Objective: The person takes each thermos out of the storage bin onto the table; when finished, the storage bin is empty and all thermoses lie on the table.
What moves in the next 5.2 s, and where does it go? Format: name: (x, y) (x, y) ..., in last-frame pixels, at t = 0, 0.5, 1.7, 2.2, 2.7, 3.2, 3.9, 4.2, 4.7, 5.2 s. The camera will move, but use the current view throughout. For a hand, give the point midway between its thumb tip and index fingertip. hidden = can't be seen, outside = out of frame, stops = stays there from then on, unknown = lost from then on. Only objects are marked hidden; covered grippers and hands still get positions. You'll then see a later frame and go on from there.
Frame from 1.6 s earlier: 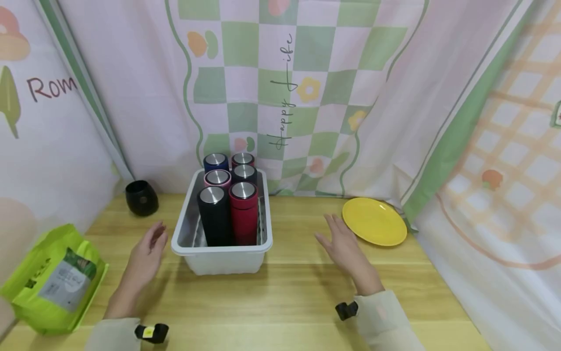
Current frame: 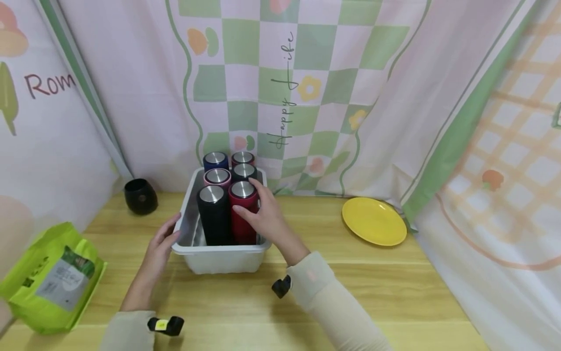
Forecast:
red thermos: (245, 214) (245, 213) (279, 173) (322, 175) (333, 184) (336, 187) (335, 187) (336, 186) stops
right hand: (254, 191) (254, 192) (301, 133) (345, 140) (353, 155) (355, 160) (354, 160) (355, 159) (354, 147) (322, 146)

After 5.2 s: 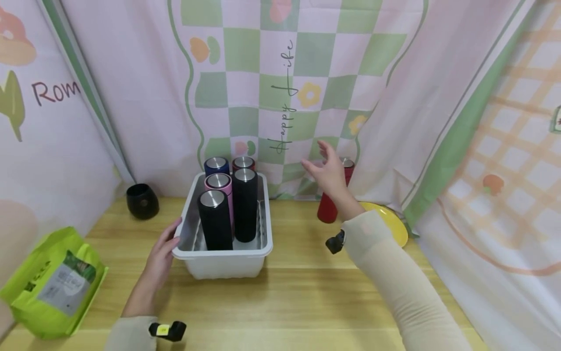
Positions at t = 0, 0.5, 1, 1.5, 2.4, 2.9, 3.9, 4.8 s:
black thermos: (216, 220) (216, 220) (216, 220) (216, 221) (215, 221) (217, 218) (255, 177) (305, 169)
right hand: (322, 150) (280, 160) (243, 180) (226, 200) (221, 206) (224, 199) (273, 138) (326, 138)

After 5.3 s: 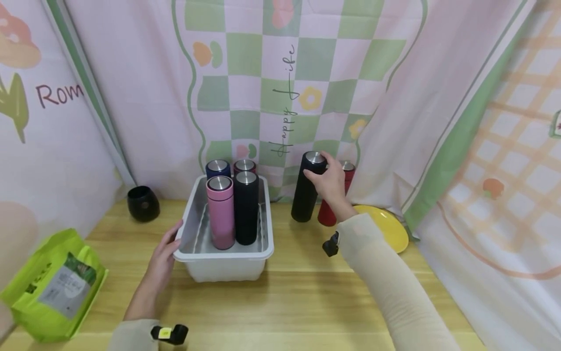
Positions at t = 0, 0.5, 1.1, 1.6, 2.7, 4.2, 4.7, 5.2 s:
black thermos: (246, 208) (246, 208) (246, 208) (246, 208) (246, 208) (246, 209) (250, 201) (257, 180)
right hand: (324, 160) (323, 168) (323, 170) (324, 169) (308, 155) (257, 181) (262, 170) (274, 144)

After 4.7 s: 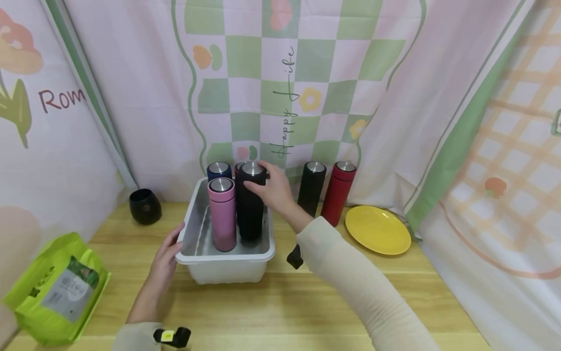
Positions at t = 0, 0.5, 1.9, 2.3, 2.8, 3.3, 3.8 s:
black thermos: (252, 202) (258, 181) (287, 191) (284, 195) stops
right hand: (263, 171) (275, 145) (302, 162) (299, 168) stops

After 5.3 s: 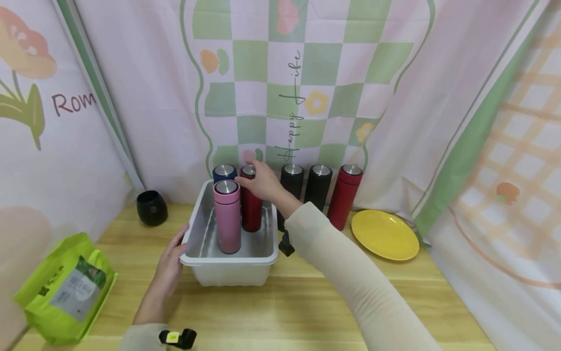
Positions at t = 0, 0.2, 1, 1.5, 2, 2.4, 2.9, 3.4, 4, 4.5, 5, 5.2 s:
pink thermos: (228, 216) (228, 216) (227, 217) (227, 218) (229, 213) (236, 199) (256, 183) (290, 180) (325, 189) (342, 205) (350, 219) (351, 219)
right hand: (254, 169) (247, 174) (235, 188) (234, 191) (234, 184) (245, 165) (270, 144) (306, 140) (344, 155) (360, 174) (365, 187) (367, 189)

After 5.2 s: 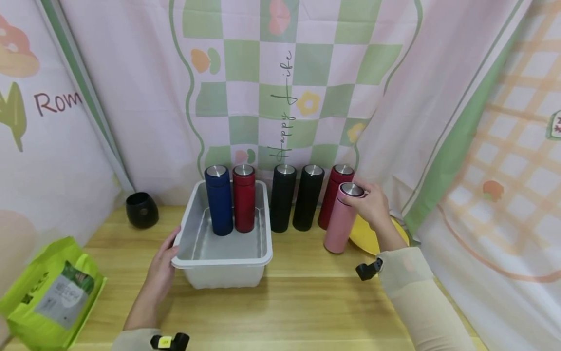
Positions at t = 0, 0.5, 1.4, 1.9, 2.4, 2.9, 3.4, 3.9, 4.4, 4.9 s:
red thermos: (244, 199) (244, 199) (244, 199) (244, 199) (244, 199) (245, 199) (244, 199) (245, 197) (251, 183) (267, 170)
right hand: (359, 188) (362, 190) (358, 174) (315, 161) (275, 164) (258, 170) (254, 172) (257, 167) (263, 149) (288, 132)

